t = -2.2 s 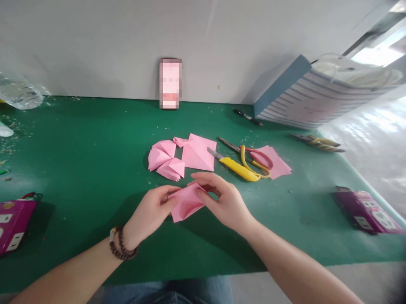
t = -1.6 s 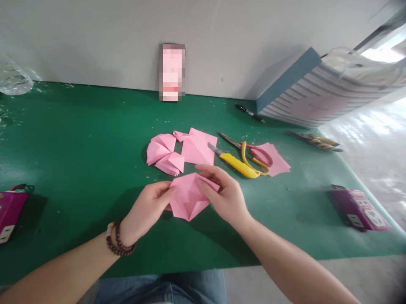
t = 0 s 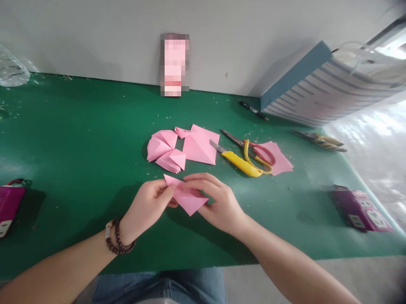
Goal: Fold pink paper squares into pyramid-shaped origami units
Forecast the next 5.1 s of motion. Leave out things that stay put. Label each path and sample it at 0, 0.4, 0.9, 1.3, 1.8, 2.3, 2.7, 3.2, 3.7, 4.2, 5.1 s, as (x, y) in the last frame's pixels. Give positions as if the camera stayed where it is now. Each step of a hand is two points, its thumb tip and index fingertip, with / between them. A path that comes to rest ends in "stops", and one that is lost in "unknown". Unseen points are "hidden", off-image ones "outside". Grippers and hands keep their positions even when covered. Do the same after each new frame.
pink origami paper unit: (187, 196) (186, 195) (192, 193) (191, 195) (193, 202) (190, 200) (192, 198) (190, 199) (187, 185) (183, 188) (184, 191)
left hand: (181, 184)/(184, 192) (177, 182)/(180, 193) (190, 201)/(196, 192) (190, 202)/(195, 200) (190, 202)/(190, 207) (196, 212)/(192, 201) (190, 197)/(189, 191) (184, 188)/(180, 191) (183, 185)/(178, 183) (184, 186)/(181, 180) (184, 191)/(184, 181)
right hand: (193, 194)/(183, 189) (195, 193)/(187, 189) (196, 194)/(190, 189) (197, 198)/(189, 193) (193, 197)/(187, 191) (195, 197)/(184, 190) (192, 191)/(188, 188) (191, 187)/(187, 179) (196, 188)/(193, 166) (193, 186)/(189, 171) (193, 186)/(191, 169)

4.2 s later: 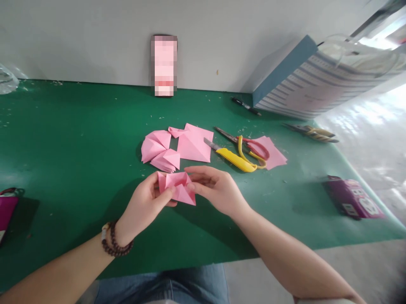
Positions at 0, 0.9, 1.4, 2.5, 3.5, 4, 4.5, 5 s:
pink origami paper unit: (178, 187) (179, 191) (178, 194) (177, 195) (187, 200) (182, 201) (180, 197) (179, 200)
left hand: (178, 185)/(176, 179) (178, 191)/(178, 180) (176, 193)/(177, 178) (173, 192)/(174, 187) (180, 188)/(176, 207) (177, 189)/(187, 192) (175, 185)/(182, 186) (175, 187)/(179, 186)
right hand: (187, 185)/(183, 170) (187, 185)/(185, 169) (189, 196)/(181, 180) (183, 190)/(181, 184) (185, 187)/(186, 185) (193, 190)/(181, 196) (185, 195)/(181, 180) (185, 188)/(184, 190)

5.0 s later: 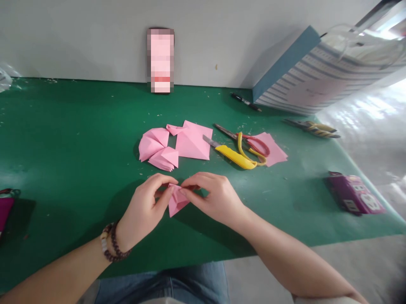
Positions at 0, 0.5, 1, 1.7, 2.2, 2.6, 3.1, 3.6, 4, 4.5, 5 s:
pink origami paper unit: (177, 199) (175, 192) (175, 192) (178, 197) (177, 192) (179, 198) (181, 199) (172, 195) (178, 190) (179, 204) (178, 210)
left hand: (173, 185)/(178, 184) (172, 192)/(180, 187) (170, 197)/(179, 173) (175, 188)/(184, 190) (171, 181)/(171, 186) (176, 187)/(177, 193) (176, 187)/(182, 189) (172, 191)/(172, 189) (176, 184)/(178, 196) (170, 189)/(164, 202) (169, 193)/(161, 204)
right hand: (184, 187)/(182, 189) (182, 189)/(181, 191) (182, 196)/(182, 197) (184, 195)/(187, 197) (185, 186)/(183, 189) (182, 187)/(177, 184) (185, 186)/(181, 189) (179, 192)/(177, 195) (185, 181)/(185, 185) (182, 191)/(181, 194) (183, 197)/(182, 201)

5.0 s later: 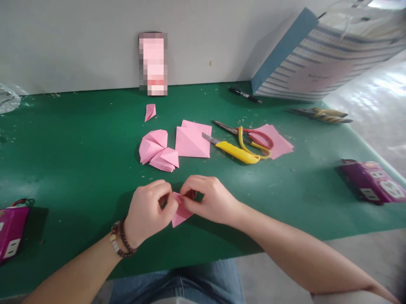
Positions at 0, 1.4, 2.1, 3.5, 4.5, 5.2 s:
pink origami paper unit: (181, 210) (182, 179) (181, 178) (172, 158) (182, 161) (182, 161)
left hand: (170, 193)/(163, 205) (181, 186)/(179, 190) (178, 182)/(181, 183) (148, 168)/(160, 160) (134, 163)/(136, 162) (134, 157)/(138, 152)
right hand: (185, 197)/(184, 201) (198, 169)/(196, 154) (190, 173)/(190, 173) (176, 156)/(172, 150) (182, 148)/(178, 141) (157, 138)/(153, 134)

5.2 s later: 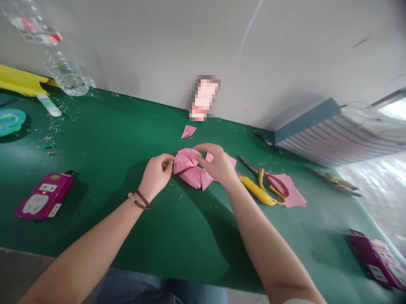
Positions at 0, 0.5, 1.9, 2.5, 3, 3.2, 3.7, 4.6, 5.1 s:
small pink origami pyramid: (188, 131) (188, 131) (188, 131) (188, 131) (194, 127) (195, 125) (204, 149) (214, 157) (206, 155)
left hand: (170, 164)/(175, 161) (169, 163)/(176, 160) (172, 163)/(175, 161) (169, 158)/(171, 157) (206, 129)/(203, 125) (204, 122)/(201, 123) (198, 146)/(199, 143) (193, 150)/(203, 148) (213, 151)/(218, 151)
right hand: (195, 155)/(192, 150) (191, 158)/(188, 158) (193, 154)/(187, 150) (196, 153)/(191, 150) (208, 143)/(205, 136) (210, 141)/(209, 131) (209, 154)/(204, 144) (233, 151)/(228, 146) (228, 182)/(223, 171)

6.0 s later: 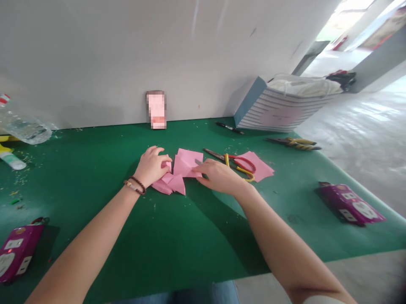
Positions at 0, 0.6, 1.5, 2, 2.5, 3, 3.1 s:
creased pink paper square: (190, 162) (193, 154) (175, 229) (177, 218) (172, 204) stops
left hand: (167, 165)/(171, 162) (177, 194)/(187, 187) (170, 244)/(174, 245) (174, 224)/(171, 225) (168, 227)/(183, 218) stops
right hand: (199, 176)/(192, 175) (205, 157)/(205, 160) (196, 242)/(188, 239) (191, 217)/(182, 213) (186, 212)/(183, 217) stops

